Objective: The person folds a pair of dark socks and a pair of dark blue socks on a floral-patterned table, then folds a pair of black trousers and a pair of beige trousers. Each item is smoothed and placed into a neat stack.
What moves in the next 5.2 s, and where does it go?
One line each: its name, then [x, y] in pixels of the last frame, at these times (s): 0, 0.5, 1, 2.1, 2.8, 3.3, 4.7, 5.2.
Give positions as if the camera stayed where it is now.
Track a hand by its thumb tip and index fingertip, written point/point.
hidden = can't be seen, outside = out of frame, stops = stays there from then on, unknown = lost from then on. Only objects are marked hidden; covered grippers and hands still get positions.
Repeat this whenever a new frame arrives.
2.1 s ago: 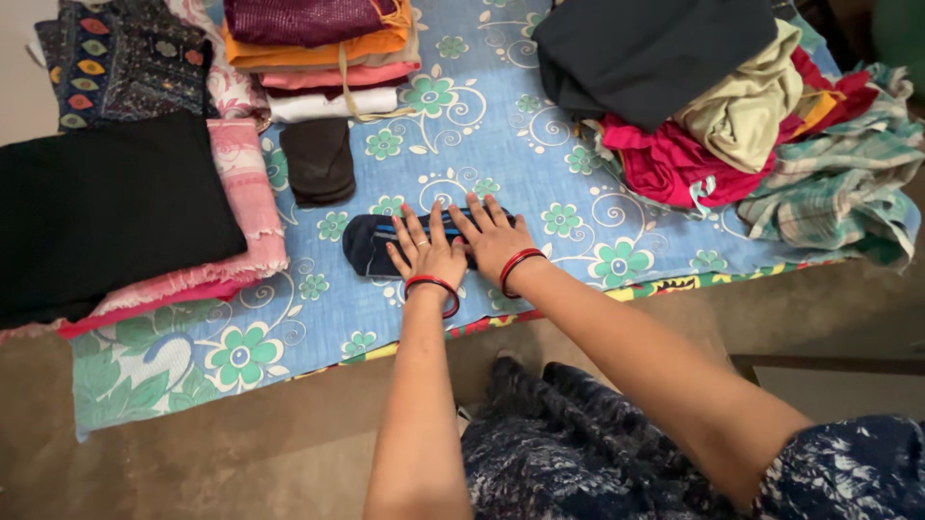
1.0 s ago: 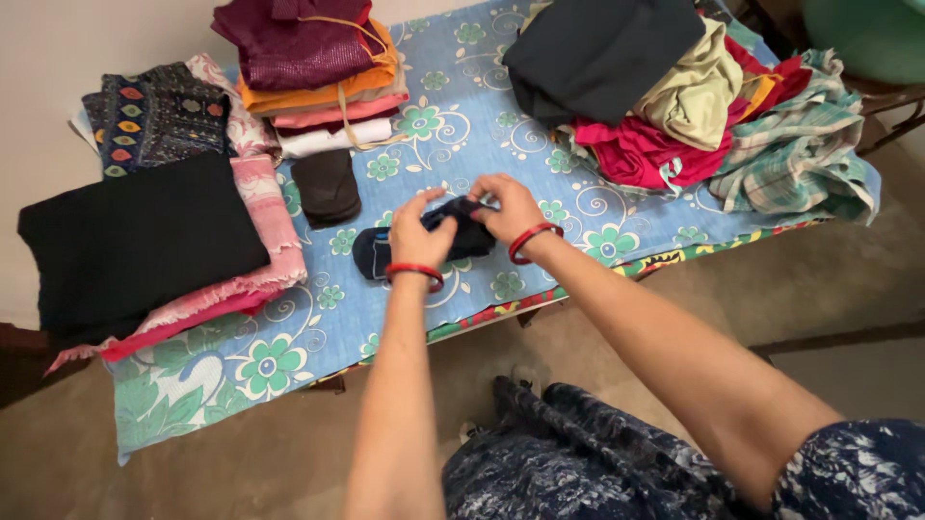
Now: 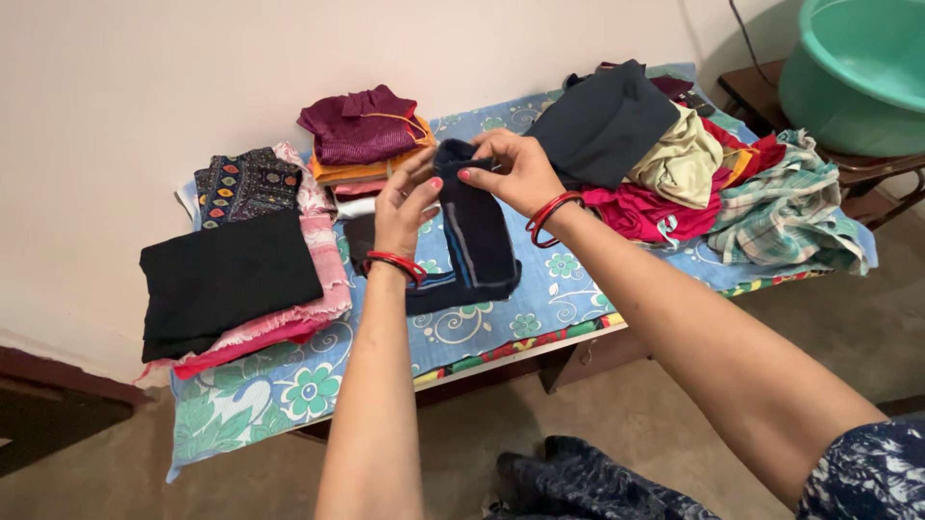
navy sock with blue and grey stripes: [471, 220] [469, 216] [466, 235] [411, 274] [413, 252] [415, 234] [446, 232] [453, 282]
navy sock with blue and grey stripes: [457, 293] [457, 293] [457, 293] [454, 293] [477, 167] [451, 162] [490, 169] [476, 148]
left hand: [436, 187]/[429, 156] [475, 227]/[440, 189] [458, 233]/[412, 187] [395, 237]/[385, 211] [418, 176]/[406, 160] [420, 137]/[411, 127] [481, 166]/[469, 140] [488, 215]/[478, 205]
right hand: [466, 175]/[479, 172] [463, 162]/[479, 154] [456, 195]/[466, 184] [486, 278]/[493, 275] [455, 150]/[448, 139] [469, 112]/[492, 116] [469, 116]/[479, 102] [486, 88]/[491, 78]

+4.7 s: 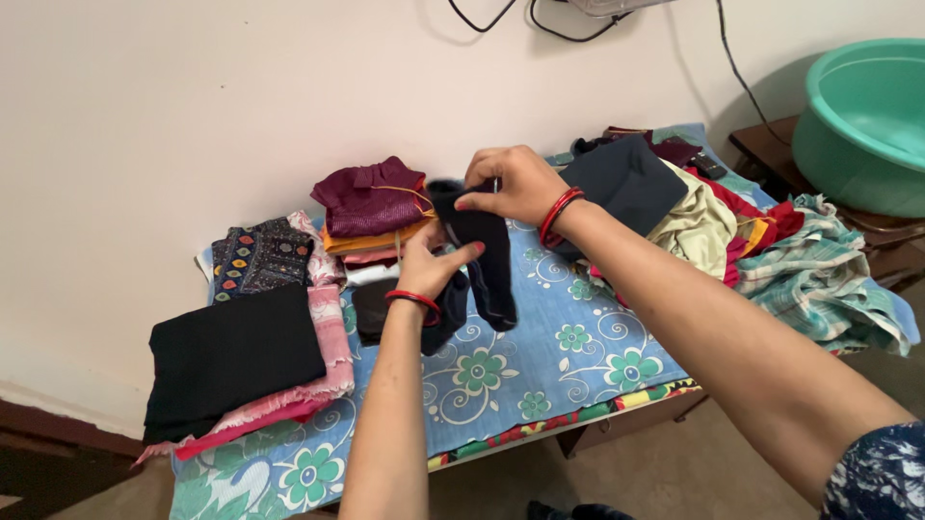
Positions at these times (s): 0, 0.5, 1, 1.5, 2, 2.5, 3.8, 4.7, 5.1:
navy sock with blue and grey stripes: [447, 311] [456, 359] [465, 342] [452, 281] [447, 274] [457, 280] [471, 269] [433, 249] [428, 244]
navy sock with blue and grey stripes: [484, 257] [470, 234] [485, 224] [500, 264] [490, 269] [482, 258] [502, 251] [491, 232] [483, 254]
left hand: [479, 247]/[467, 221] [489, 294]/[480, 281] [494, 295]/[479, 266] [463, 212]/[459, 210] [383, 195]/[396, 183] [435, 205]/[422, 184] [453, 206]/[445, 196] [402, 187]/[401, 188] [411, 183]/[409, 185]
right hand: [461, 207]/[471, 193] [478, 178]/[483, 169] [483, 161]/[494, 156] [482, 214]/[483, 195] [485, 225]/[475, 227] [470, 220]/[468, 206] [488, 215]/[492, 195] [479, 184]/[487, 176] [471, 201]/[470, 188]

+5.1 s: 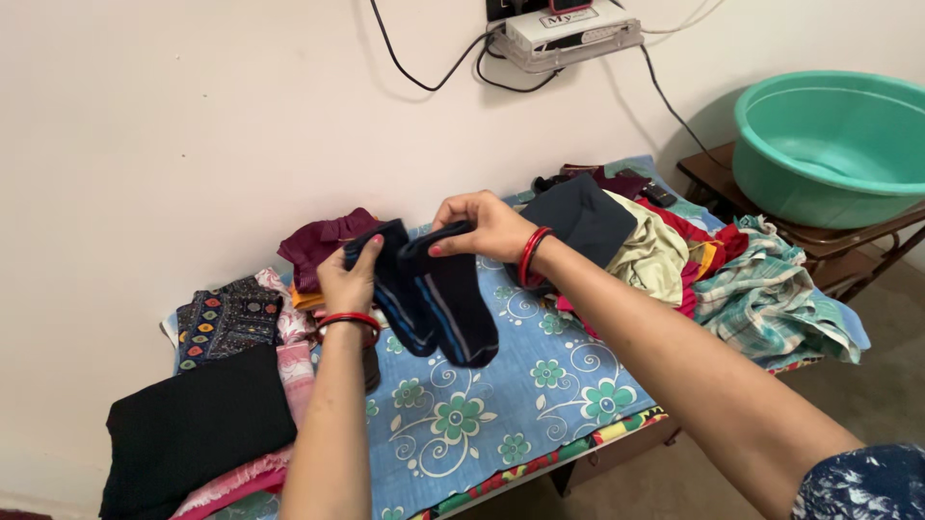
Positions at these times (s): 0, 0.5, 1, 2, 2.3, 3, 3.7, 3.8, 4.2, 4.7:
navy sock with blue and grey stripes: [454, 300] [450, 303] [451, 294] [437, 248] [414, 249] [420, 270] [423, 259] [425, 260] [427, 252] [438, 302]
left hand: [378, 237]/[377, 239] [402, 230]/[421, 223] [445, 257]/[410, 212] [439, 302]/[424, 285] [353, 276]/[355, 273] [351, 284]/[346, 291] [366, 289]/[336, 271] [371, 291]/[346, 271] [365, 293]/[354, 280] [385, 334]/[367, 320]
right hand: [437, 251]/[435, 238] [426, 249]/[431, 229] [430, 264]/[435, 226] [452, 186]/[466, 189] [470, 206]/[476, 205] [485, 234]/[486, 227] [487, 234]/[491, 192] [492, 239]/[490, 194] [492, 227]/[491, 214] [514, 274]/[491, 265]

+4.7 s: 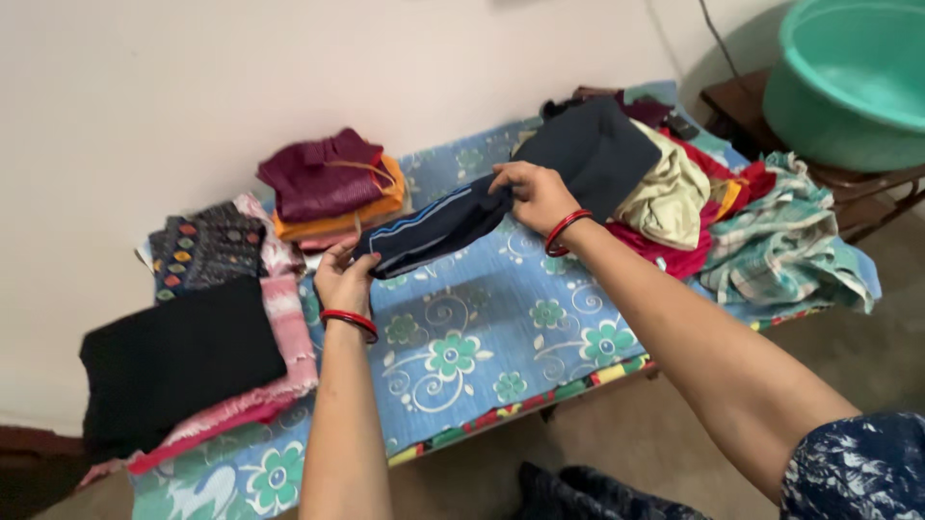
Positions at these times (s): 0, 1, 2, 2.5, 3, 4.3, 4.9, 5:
navy sock with blue and grey stripes: [432, 228] [447, 307] [456, 323] stops
left hand: [375, 258]/[356, 242] [405, 310]/[392, 315] [479, 331]/[459, 304] [475, 332]/[456, 303] [475, 334]/[456, 303] [477, 333]/[456, 303] [425, 343]/[367, 345] [422, 342]/[373, 346]
right hand: [517, 204]/[493, 192] [489, 286]/[498, 272] [480, 335]/[465, 301] [476, 339]/[462, 301] [476, 338]/[462, 300] [480, 340]/[465, 301] [476, 349]/[466, 301] [476, 349]/[466, 301]

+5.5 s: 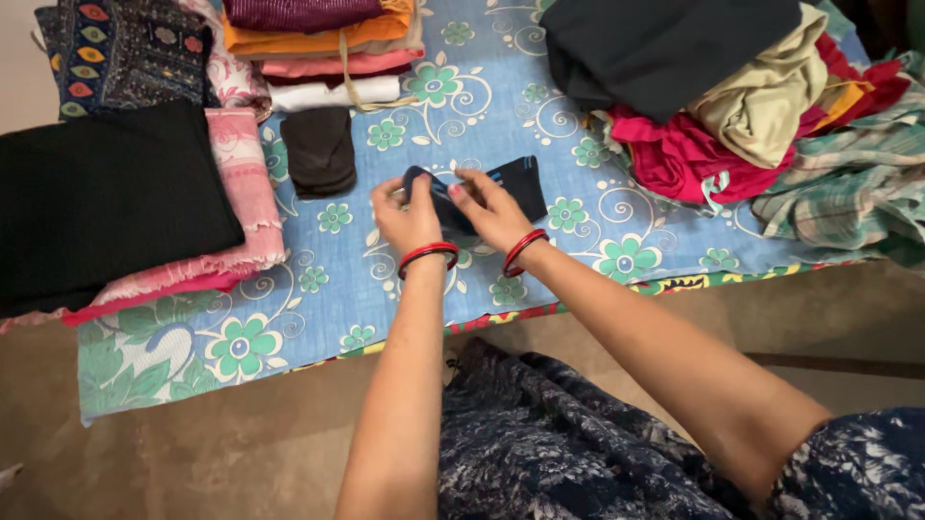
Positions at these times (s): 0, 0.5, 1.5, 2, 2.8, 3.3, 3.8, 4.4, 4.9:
navy sock with blue and grey stripes: [477, 195] [495, 186] [504, 181] [504, 181] [504, 181] [504, 181] [504, 181] [498, 197] [499, 207]
left hand: [422, 180]/[407, 185] [465, 181]/[460, 169] [510, 213]/[499, 162] [513, 215]/[500, 161] [514, 212]/[498, 158] [512, 211]/[498, 159] [511, 214]/[496, 160] [507, 224]/[492, 175] [490, 203]/[484, 199]
right hand: [458, 192]/[459, 172] [517, 184]/[531, 156] [507, 222]/[506, 167] [522, 276]/[507, 161] [524, 271]/[504, 157] [523, 273]/[505, 158] [525, 274]/[504, 159] [513, 241]/[502, 171] [510, 197]/[528, 193]

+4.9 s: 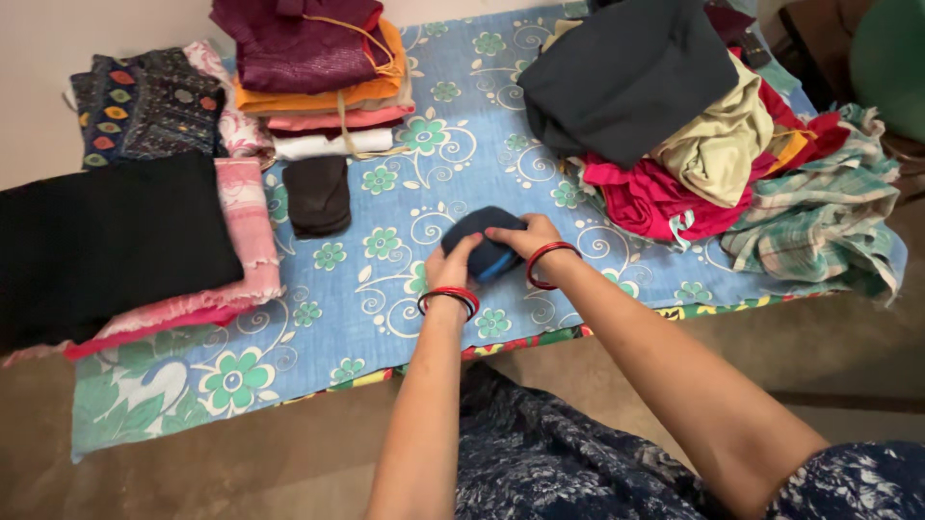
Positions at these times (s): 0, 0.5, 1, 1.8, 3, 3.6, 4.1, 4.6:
navy sock with blue and grey stripes: [484, 243] [462, 254] [415, 240] [382, 179] [374, 190] [386, 258] [326, 328] [241, 363]
folded dark brown socks: [318, 195] [318, 195] [318, 195] [325, 180] [335, 207] [338, 271] [280, 326] [209, 353]
left hand: [474, 238]/[469, 235] [438, 262]/[439, 255] [374, 255]/[395, 249] [335, 178]/[285, 167] [337, 212]/[306, 196] [339, 285]/[305, 298] [254, 364]/[234, 362] [164, 404]/[143, 396]
right hand: [493, 233]/[511, 230] [465, 239]/[466, 247] [454, 245]/[424, 226] [391, 183]/[407, 182] [381, 193]/[389, 195] [397, 262]/[402, 263] [338, 330]/[345, 332] [255, 377]/[266, 367]

